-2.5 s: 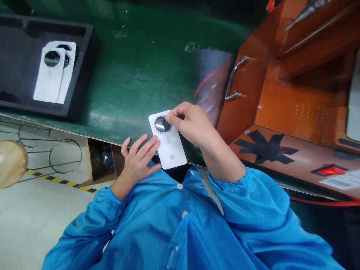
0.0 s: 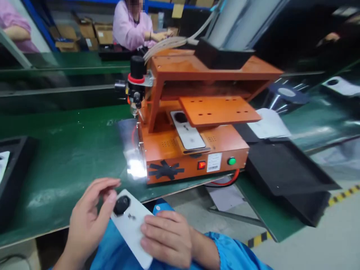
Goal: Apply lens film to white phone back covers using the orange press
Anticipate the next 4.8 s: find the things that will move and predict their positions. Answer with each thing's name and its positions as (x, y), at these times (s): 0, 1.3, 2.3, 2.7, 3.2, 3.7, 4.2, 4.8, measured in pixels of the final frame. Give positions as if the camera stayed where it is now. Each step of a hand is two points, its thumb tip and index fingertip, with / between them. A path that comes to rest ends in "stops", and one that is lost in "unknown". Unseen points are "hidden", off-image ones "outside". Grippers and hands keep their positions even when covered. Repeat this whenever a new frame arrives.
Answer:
white phone back cover: (133, 227) (237, 147) (186, 131) (188, 133) (196, 147) stops
white phone back cover: (187, 130) hidden (129, 197) (143, 205) (159, 206) (178, 208) (189, 212) (187, 209)
clear lens film: (121, 204) (229, 132) hidden hidden hidden hidden hidden hidden
right hand: (151, 244)/(142, 239) (253, 172)/(242, 163) (182, 125)/(182, 114) (191, 124)/(195, 116) (237, 174)/(234, 161) (225, 190)/(219, 180) (197, 223)/(188, 226) (196, 220)/(186, 222)

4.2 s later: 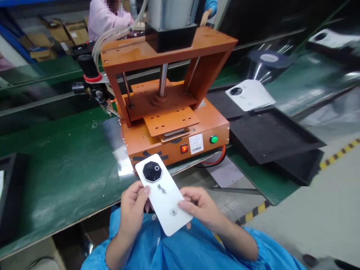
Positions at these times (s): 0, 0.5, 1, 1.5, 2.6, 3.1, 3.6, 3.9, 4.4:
white phone back cover: (164, 194) (153, 194) (152, 191) (156, 190) (268, 86) (246, 94) (207, 110) (207, 110) hidden
left hand: (149, 185)/(151, 193) (144, 183)/(149, 192) (143, 185)/(149, 190) (146, 184)/(151, 191) (130, 184)/(135, 175) (132, 181)/(134, 181) (120, 171)/(120, 163) (117, 183)/(113, 169) (105, 188)/(103, 181)
right hand: (176, 203)/(173, 207) (173, 200)/(169, 204) (169, 200)/(167, 202) (171, 199)/(170, 202) (267, 100)/(257, 109) (243, 94)/(248, 96) (210, 154)/(210, 143) (158, 201)/(150, 205) (126, 196)/(120, 197)

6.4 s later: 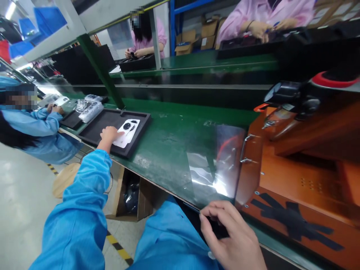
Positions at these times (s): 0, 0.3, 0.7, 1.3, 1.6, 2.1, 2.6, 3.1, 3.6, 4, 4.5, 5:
white phone back cover: (124, 133) (126, 127) (174, 182) (181, 186) stops
clear lens film: (192, 209) (195, 193) (190, 177) (178, 171) stops
left hand: (130, 129)/(119, 130) (123, 129)/(119, 121) (178, 195)/(172, 174) (186, 219)/(180, 191) (187, 216)/(181, 191) (187, 217)/(181, 192) (188, 219)/(181, 192) (187, 218)/(181, 192) stops
right hand: (206, 212)/(205, 217) (201, 192)/(204, 202) (192, 170)/(191, 174) (185, 167)/(185, 172) stops

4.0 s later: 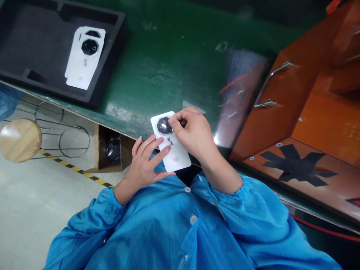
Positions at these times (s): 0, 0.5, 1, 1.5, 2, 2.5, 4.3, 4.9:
white phone back cover: hidden hidden hidden hidden hidden hidden outside (244, 205)
white phone back cover: (170, 142) (170, 142) (171, 142) (170, 142) (170, 141) outside outside outside
clear lens film: (165, 125) (165, 125) (165, 125) (166, 125) (169, 122) outside outside hidden
left hand: (174, 171)/(169, 148) (174, 171)/(169, 148) (174, 170)/(170, 147) (174, 171)/(169, 148) (175, 174)/(171, 148) outside unknown
right hand: (172, 120)/(170, 125) (173, 119)/(171, 124) (173, 119)/(171, 124) (176, 119)/(174, 114) (181, 167)/(170, 151) outside outside outside

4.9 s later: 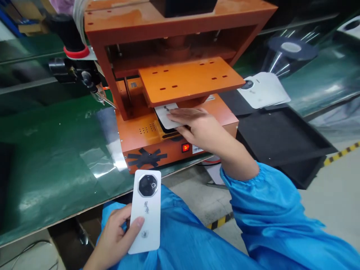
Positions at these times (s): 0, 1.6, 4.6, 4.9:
white phone back cover: (145, 211) (164, 184) hidden hidden
white phone back cover: (168, 115) (177, 134) stops
left hand: (144, 214)/(148, 220) (158, 192)/(153, 202) (67, 183)/(77, 184) (107, 172)/(100, 162)
right hand: (179, 125)/(165, 116) (221, 155)/(220, 139) (165, 190)/(162, 191) (126, 200)/(119, 204)

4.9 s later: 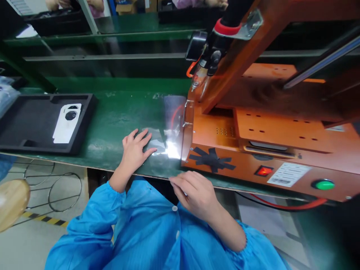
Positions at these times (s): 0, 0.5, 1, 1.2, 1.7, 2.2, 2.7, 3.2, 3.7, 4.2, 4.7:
white phone back cover: (67, 124) (67, 124) (67, 124) (67, 124) (66, 129) (98, 139) (145, 165) (151, 168) stops
clear lens film: (157, 147) (146, 149) (147, 160) (145, 168) (147, 180) (145, 158) (136, 153) (140, 155) stops
left hand: (153, 148)/(151, 137) (148, 146)/(150, 146) (158, 158)/(154, 141) (160, 163)/(154, 140) (72, 127)/(57, 131) (93, 143)/(88, 132) (152, 189)/(138, 163) (151, 188)/(150, 172) (164, 201)/(153, 169) (162, 195)/(154, 170) (162, 194)/(155, 171)
right hand: (174, 182)/(168, 182) (150, 143)/(148, 144) (158, 154)/(157, 158) (160, 165)/(159, 165) (159, 173)/(162, 181) (153, 153)/(156, 158) (143, 146)/(145, 150) (148, 144)/(148, 149) (147, 149)/(147, 153) stops

